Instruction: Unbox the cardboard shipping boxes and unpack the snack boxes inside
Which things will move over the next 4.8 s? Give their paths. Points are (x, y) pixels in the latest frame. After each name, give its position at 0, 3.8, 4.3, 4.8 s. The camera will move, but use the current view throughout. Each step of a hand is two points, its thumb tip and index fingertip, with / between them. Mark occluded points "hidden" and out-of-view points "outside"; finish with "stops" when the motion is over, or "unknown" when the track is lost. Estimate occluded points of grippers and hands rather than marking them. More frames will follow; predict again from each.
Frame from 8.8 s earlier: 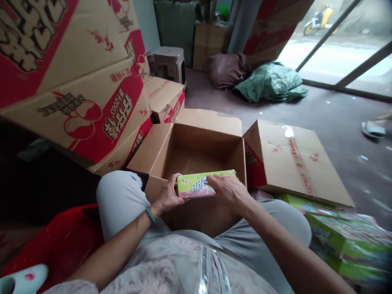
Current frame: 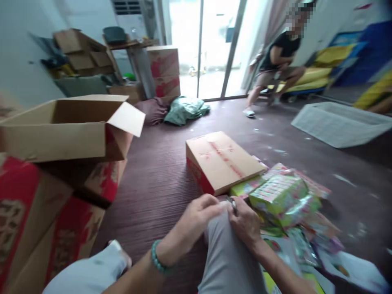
cardboard snack carton with red-printed tape: (222, 163) hidden hidden (149, 210)
small metal box cutter: (233, 206) (192, 182) (192, 184) (203, 195)
right hand: (232, 203)/(230, 198) (191, 184)/(193, 187) (192, 183)/(195, 190) (200, 195)/(206, 198)

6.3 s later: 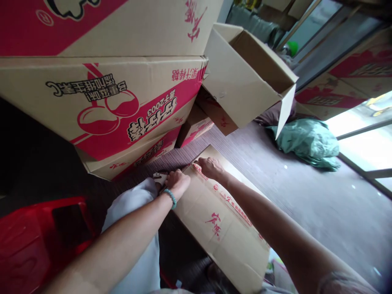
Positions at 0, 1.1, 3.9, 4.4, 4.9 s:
cardboard snack carton with red-printed tape: (222, 219) (223, 220) (215, 217) (219, 213) (225, 212)
small metal box cutter: (195, 163) (200, 173) (251, 285) hidden hidden
left hand: (183, 180)/(182, 177) (188, 178)/(186, 178) (168, 188)/(160, 189) (188, 166)/(174, 168) (189, 166)/(179, 166)
right hand: (198, 164)/(199, 166) (203, 174)/(205, 177) (242, 280)/(240, 269) unknown

